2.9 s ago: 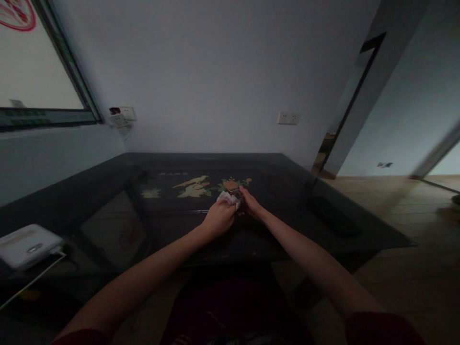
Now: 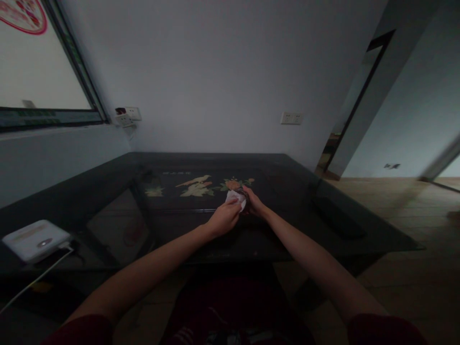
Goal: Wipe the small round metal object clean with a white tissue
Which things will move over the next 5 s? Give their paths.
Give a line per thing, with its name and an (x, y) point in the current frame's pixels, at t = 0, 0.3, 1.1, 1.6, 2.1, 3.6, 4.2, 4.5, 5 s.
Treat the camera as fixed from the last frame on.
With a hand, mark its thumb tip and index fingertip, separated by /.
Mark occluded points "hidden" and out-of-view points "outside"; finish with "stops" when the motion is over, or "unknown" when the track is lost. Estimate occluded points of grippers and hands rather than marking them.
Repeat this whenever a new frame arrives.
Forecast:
small round shiny metal object: (241, 196) (240, 198) (241, 197) (241, 198) (235, 188) (243, 199) stops
white tissue: (236, 198) (232, 197) (234, 199) (233, 197) (225, 188) (235, 197) stops
left hand: (237, 213)/(240, 215) (234, 212)/(236, 211) (239, 209)/(240, 213) (239, 212)/(236, 210) (233, 193)/(230, 194) (243, 216)/(240, 212) (242, 212)/(244, 208) (236, 213)/(238, 211) (235, 213)/(243, 207)
right hand: (242, 186)/(237, 201) (241, 187)/(235, 202) (242, 186)/(232, 198) (244, 183)/(233, 204) (231, 204)/(228, 188) (245, 183)/(233, 190) (244, 184)/(236, 186) (245, 185)/(235, 188) (244, 185)/(237, 189)

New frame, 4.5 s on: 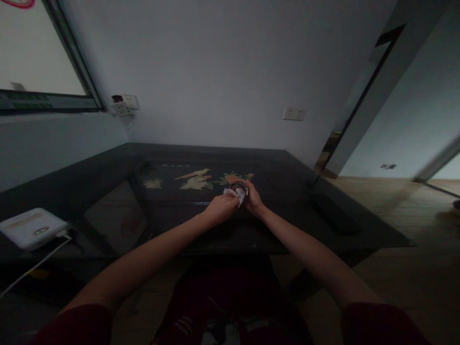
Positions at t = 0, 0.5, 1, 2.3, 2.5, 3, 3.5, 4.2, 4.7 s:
left hand: (235, 207)/(238, 205) (235, 207)/(243, 202) (244, 204)/(246, 201) (252, 215)/(252, 199) (246, 214)/(247, 202) (236, 210)/(241, 200) (247, 210)/(249, 195) (236, 205)/(239, 203) (243, 205)/(241, 207)

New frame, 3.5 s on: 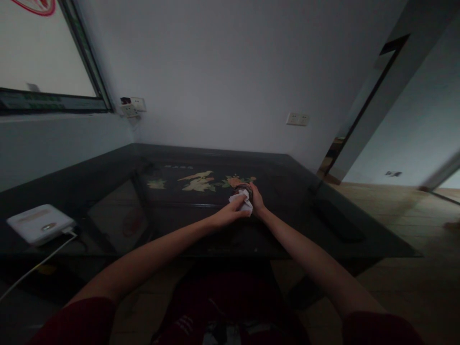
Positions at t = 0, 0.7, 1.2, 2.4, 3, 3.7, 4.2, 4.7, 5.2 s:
white tissue: (242, 200) (234, 194) (238, 198) (235, 197) (240, 200) (236, 194) (240, 199) (233, 190) (238, 201)
left hand: (249, 213)/(251, 199) (238, 208)/(241, 206) (245, 208)/(243, 210) (235, 210)/(240, 209) (243, 203)/(243, 208) (239, 207)/(241, 206) (245, 203)/(246, 206) (238, 204)/(241, 201) (243, 205)/(244, 208)

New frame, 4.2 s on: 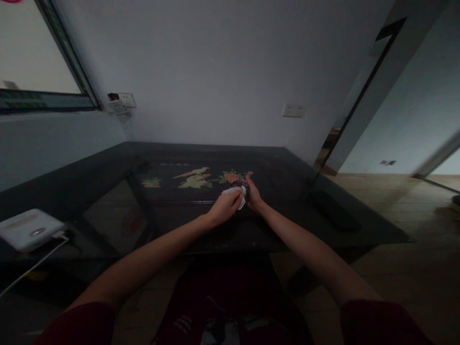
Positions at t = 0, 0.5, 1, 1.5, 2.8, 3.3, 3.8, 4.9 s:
white tissue: (236, 195) (230, 186) (235, 197) (234, 196) (233, 196) (230, 192) (237, 193) (238, 194)

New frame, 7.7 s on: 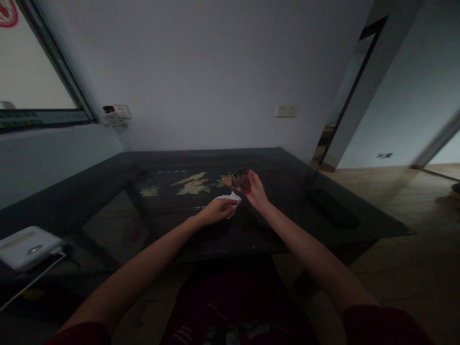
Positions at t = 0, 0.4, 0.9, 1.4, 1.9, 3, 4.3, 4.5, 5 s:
small round shiny metal object: (241, 181) (234, 185) (225, 185) (211, 176) (214, 182) (220, 185) (217, 186) stops
white tissue: (230, 202) (226, 208) (226, 208) (226, 208) (219, 207) (235, 186) (229, 180) stops
left hand: (235, 209)/(239, 204) (233, 195)/(230, 186) (231, 192)/(228, 183) (206, 177)/(212, 178) (206, 179)/(218, 182) (223, 188)/(221, 184) (224, 189)/(218, 180) (220, 186)/(213, 177) (220, 186)/(217, 183)
right hand: (250, 172)/(247, 172) (244, 176)/(240, 179) (234, 180)/(232, 173) (223, 205)/(220, 190) (227, 209)/(222, 207) (234, 181)/(232, 178) (233, 182)/(225, 177) stops

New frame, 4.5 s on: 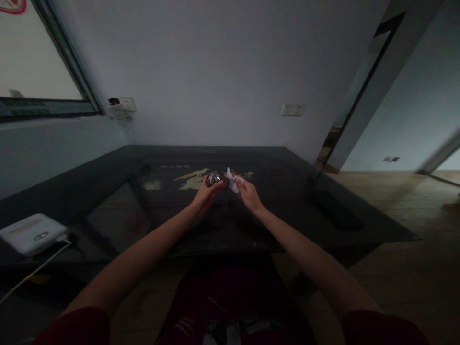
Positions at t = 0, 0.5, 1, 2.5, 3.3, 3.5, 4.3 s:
white tissue: (233, 180) (233, 179) (234, 171) (227, 169) (226, 171) (228, 173) (232, 171)
left hand: (223, 183)/(217, 174) (223, 182)/(220, 180) (226, 174)/(226, 173) stops
right hand: (236, 179)/(230, 177) (234, 180)/(228, 176) (236, 168)/(230, 165) (230, 181)/(223, 169) (230, 180)/(224, 168) (235, 178)/(227, 169) (238, 175)/(232, 166)

